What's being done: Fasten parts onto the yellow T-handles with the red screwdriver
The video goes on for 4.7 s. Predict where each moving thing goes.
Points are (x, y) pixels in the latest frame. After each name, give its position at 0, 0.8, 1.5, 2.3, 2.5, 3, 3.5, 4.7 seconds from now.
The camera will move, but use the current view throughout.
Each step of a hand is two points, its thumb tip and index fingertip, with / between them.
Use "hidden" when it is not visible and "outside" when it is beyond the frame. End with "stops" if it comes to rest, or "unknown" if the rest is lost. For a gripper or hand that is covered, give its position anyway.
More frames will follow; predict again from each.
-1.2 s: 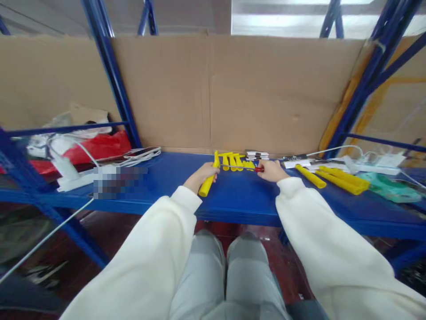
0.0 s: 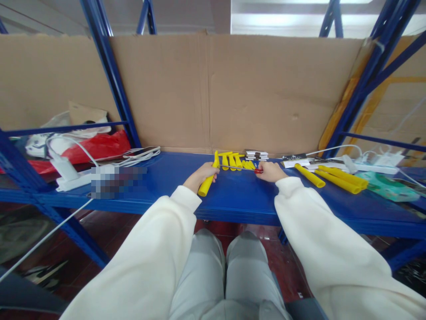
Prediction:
yellow T-handle: (209, 179) (209, 178) (209, 179) (208, 179) (208, 179) (209, 178) (209, 178) (241, 180)
red screwdriver: (256, 171) (256, 171) (256, 171) (256, 170) (257, 172) (257, 172) (258, 171) (257, 180)
left hand: (217, 174)/(221, 170) (218, 174)/(221, 170) (218, 174)/(221, 170) (217, 174)/(221, 171) (218, 174)/(222, 170) (217, 174)/(221, 170) (217, 174)/(221, 170) (251, 175)/(254, 172)

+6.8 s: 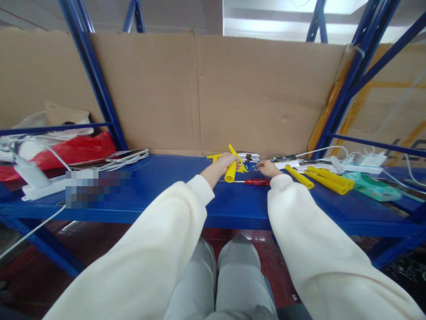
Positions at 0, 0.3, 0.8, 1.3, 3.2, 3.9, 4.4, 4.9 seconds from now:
yellow T-handle: (232, 166) (204, 161) (195, 172) (195, 173) stops
left hand: (240, 161)/(241, 157) (211, 154)/(212, 149) (199, 163)/(198, 157) (199, 165)/(198, 158) stops

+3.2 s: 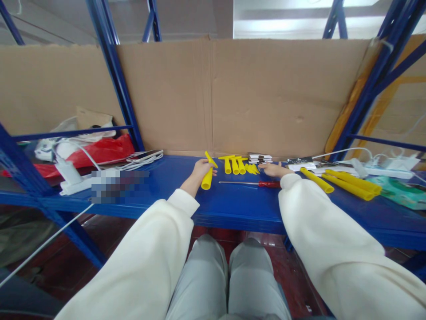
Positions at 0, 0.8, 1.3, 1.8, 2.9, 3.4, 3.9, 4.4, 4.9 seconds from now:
red screwdriver: (260, 184) (260, 184) (260, 184) (260, 184) (260, 184) (260, 184) (260, 184) (260, 184) (257, 172)

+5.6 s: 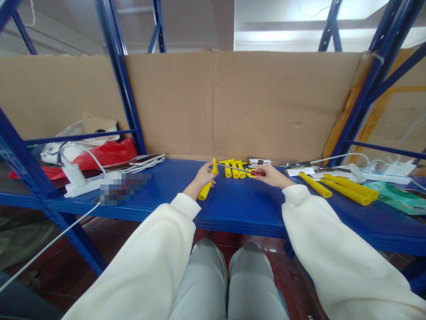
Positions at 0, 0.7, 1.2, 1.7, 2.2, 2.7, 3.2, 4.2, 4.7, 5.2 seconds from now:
right hand: (251, 176)/(253, 174) (252, 176)/(253, 174) (256, 175)/(255, 173) (256, 177)/(256, 177) (255, 177)/(256, 177) (256, 176)/(257, 176) (256, 177)/(257, 177) (257, 178)/(257, 178) (257, 178)/(257, 179) (260, 182)/(258, 180)

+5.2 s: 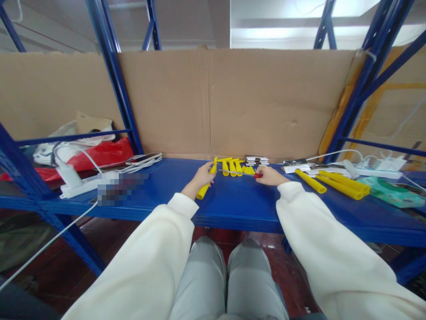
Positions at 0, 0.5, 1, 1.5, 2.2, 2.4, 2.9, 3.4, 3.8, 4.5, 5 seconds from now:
yellow T-handle: (207, 182) (224, 178) (237, 181) (237, 182) (241, 177) (246, 175) (259, 174) (254, 170) (250, 169) (238, 163) (212, 167)
left hand: (213, 175)/(215, 162) (232, 174)/(236, 158) (247, 176)/(252, 161) (247, 176)/(252, 161) (250, 169)/(248, 157) (255, 166)/(251, 159) (264, 166)/(265, 162) (258, 162)/(260, 158) (255, 162)/(258, 159) (245, 155)/(243, 143) (214, 167)/(225, 156)
right hand: (257, 179)/(256, 178) (249, 184)/(251, 181) (250, 164)/(252, 166) (252, 164)/(254, 166) (263, 167)/(260, 169) (265, 169)/(262, 171) (267, 173)/(265, 173) (266, 174)/(264, 177) (268, 174)/(265, 177) (271, 174)/(267, 177) (267, 171)/(265, 172)

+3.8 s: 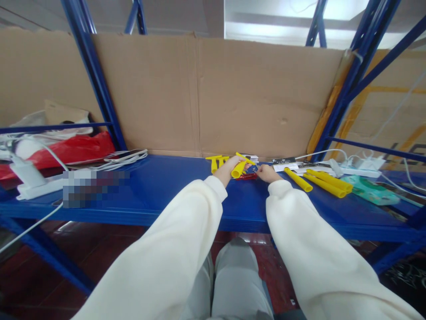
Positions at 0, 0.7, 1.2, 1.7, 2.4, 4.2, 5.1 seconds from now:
yellow T-handle: (240, 167) (228, 161) (200, 165) (201, 167) (203, 170) (209, 173) (211, 173)
left hand: (245, 161)/(248, 157) (235, 153)/(234, 140) (202, 165)/(215, 153) (205, 166)/(217, 155) (208, 168)/(221, 161) (215, 173)/(230, 166) (214, 174)/(231, 169)
right hand: (258, 173)/(255, 176) (261, 173)/(257, 176) (257, 170)/(255, 171) (257, 166)/(254, 167) (253, 164)/(249, 168) (260, 167)/(265, 169) (256, 161)/(257, 160)

